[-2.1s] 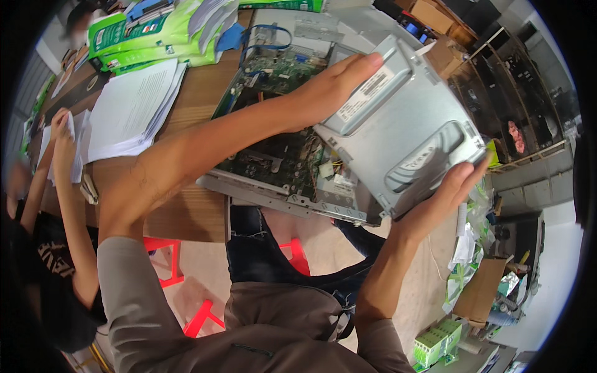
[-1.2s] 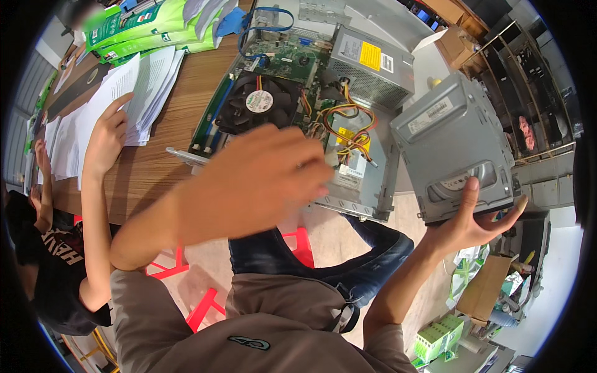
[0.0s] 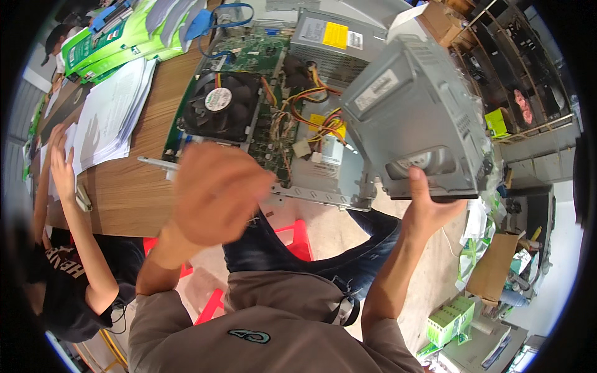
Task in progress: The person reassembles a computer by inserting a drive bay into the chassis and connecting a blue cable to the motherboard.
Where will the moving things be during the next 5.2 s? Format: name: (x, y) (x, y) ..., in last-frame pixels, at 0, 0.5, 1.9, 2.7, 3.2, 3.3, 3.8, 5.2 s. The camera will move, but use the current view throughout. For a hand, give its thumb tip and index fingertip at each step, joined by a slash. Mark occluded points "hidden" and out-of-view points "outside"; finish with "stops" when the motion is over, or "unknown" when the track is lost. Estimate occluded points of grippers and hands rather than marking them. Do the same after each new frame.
gray metal drive bay: (415, 121) (421, 119) (428, 125) (423, 124) (422, 124) (423, 124) (423, 122) (452, 142)
left hand: (251, 182)/(260, 173) (175, 76)/(183, 75) (189, 80)/(196, 82) (184, 79)/(192, 80) (183, 81)/(191, 81) (183, 81)/(192, 82) (183, 81)/(191, 82) (185, 83)/(190, 88)
right hand: (413, 165)/(455, 154) (445, 150)/(453, 139) (449, 151)/(449, 138) (448, 150)/(447, 137) (448, 149)/(445, 138) (449, 150)/(446, 139) (450, 147)/(451, 135) (393, 108)/(397, 96)

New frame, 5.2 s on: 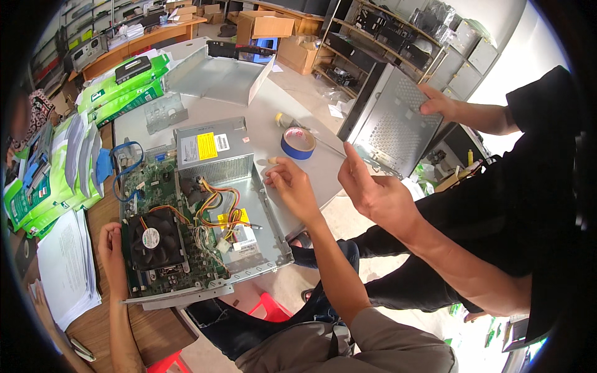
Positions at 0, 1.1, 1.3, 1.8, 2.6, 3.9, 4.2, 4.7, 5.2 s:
gray metal drive bay: (392, 119) (392, 119) (392, 119) (392, 119) (392, 119) (340, 182) (340, 179) (305, 189) (262, 218)
right hand: (274, 175)/(273, 163) (275, 199)/(273, 180) (283, 207)/(278, 189) (328, 223)/(312, 213) (345, 236)/(313, 237) (339, 204)/(351, 154) (307, 236)/(355, 205) (285, 255)/(296, 211) (264, 286)/(250, 251)

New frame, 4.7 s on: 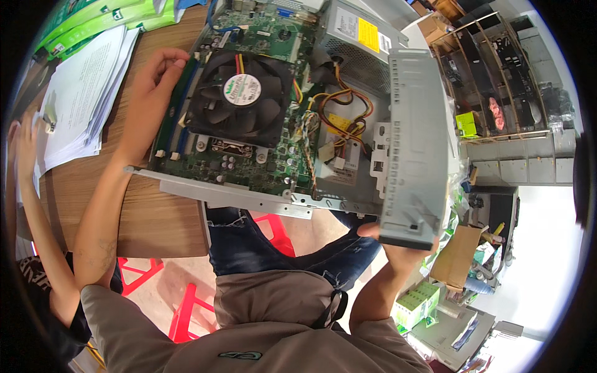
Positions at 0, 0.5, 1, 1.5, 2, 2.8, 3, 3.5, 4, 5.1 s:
gray metal drive bay: (413, 149) (358, 147) (358, 145) (356, 141) (351, 146) (365, 147) (366, 147) (350, 142) (360, 147) (389, 147)
left hand: (182, 64)/(189, 60) (184, 62)/(191, 60) (184, 63)/(191, 60) (204, 159)/(211, 123) (277, 211)/(282, 173) (236, 202)/(226, 178) (238, 203)/(217, 173) (203, 191)/(181, 167) (243, 207)/(222, 177) (385, 251)/(374, 162)
right hand: (380, 207)/(428, 173) (347, 234)/(365, 185) (345, 228)/(365, 197) (346, 229)/(366, 193) (355, 224)/(415, 181) (351, 226)/(395, 191) (348, 227)/(392, 193) (345, 230)/(373, 196) (354, 227)/(383, 198) (363, 222)/(424, 180)

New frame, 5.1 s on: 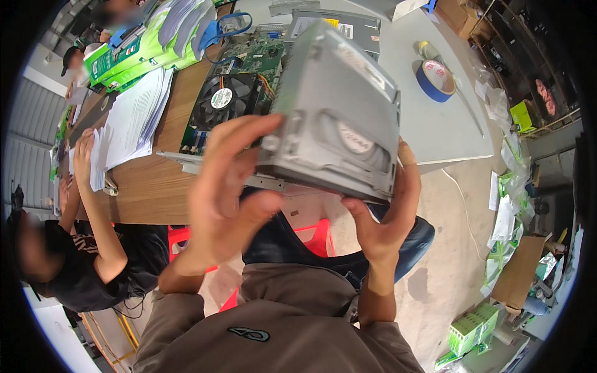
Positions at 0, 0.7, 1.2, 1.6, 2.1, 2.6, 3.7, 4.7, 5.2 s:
gray metal drive bay: (334, 114) (418, 119) (435, 133) (463, 155) (428, 179) (429, 189) (424, 173) (463, 201) (468, 156)
left hand: (292, 201)/(269, 118) (395, 222)/(398, 163) (341, 198)/(343, 179) (342, 198)/(344, 167) (389, 245)/(404, 195) (384, 246)/(399, 194) (375, 248)/(388, 216) (342, 227)/(352, 218) (324, 194)/(330, 175)
right hand: (338, 200)/(402, 147) (378, 177)/(423, 160) (413, 182)/(448, 176) (459, 216)/(467, 200) (426, 237)/(443, 218) (437, 240)/(451, 225) (450, 225)/(441, 207) (461, 251)/(467, 227) (436, 211)/(485, 213)

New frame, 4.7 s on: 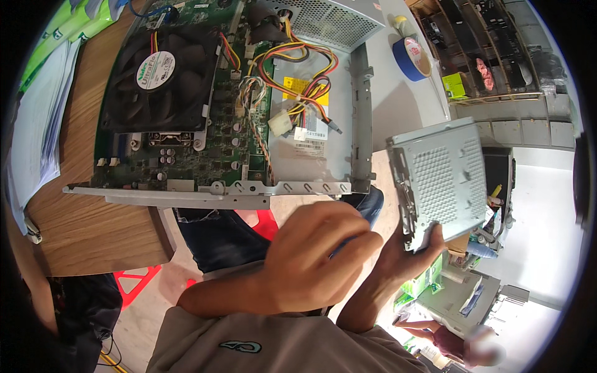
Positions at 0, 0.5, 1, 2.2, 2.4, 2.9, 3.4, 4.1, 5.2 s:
gray metal drive bay: (438, 184) (462, 153) (454, 128) (456, 121) (456, 118) (424, 93) (323, 108) (325, 109) (321, 115)
left hand: (353, 241)/(377, 237) (317, 200)/(329, 179) (319, 200)/(325, 179) (330, 204)/(328, 183) (330, 205)/(329, 184) (325, 207)/(325, 189) (261, 275)/(229, 264) (267, 219)/(222, 155) (242, 211)/(215, 163)
right hand: (442, 231)/(441, 206) (433, 205)/(473, 204) (414, 190)/(459, 182) (423, 175)/(483, 178) (423, 175)/(487, 179) (386, 182)/(455, 173) (345, 219)/(362, 151) (348, 216)/(425, 154) (351, 197)/(406, 155)

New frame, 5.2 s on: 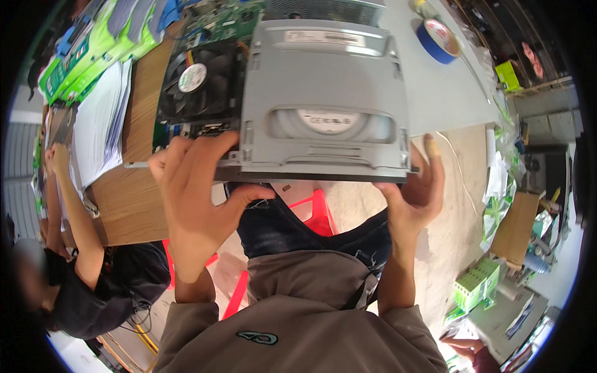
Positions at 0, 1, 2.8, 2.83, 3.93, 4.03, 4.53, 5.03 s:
gray metal drive bay: (325, 101) (393, 95) (351, 87) (350, 85) (355, 112) (356, 115) (391, 122) (415, 106)
left hand: (262, 185)/(234, 143) (384, 101)/(352, 37) (387, 61)/(362, 15) (385, 61)/(361, 15) (399, 68)/(387, 40) (396, 70)/(385, 45) (385, 78)/(392, 45) (408, 33)/outside
right hand: (371, 180)/(425, 135) (372, 179)/(372, 172) (355, 228)/(367, 210) (356, 224)/(366, 206) (398, 247)/(393, 233) (414, 237)/(411, 223) (409, 201)/(427, 162) (387, 158)/(383, 154)

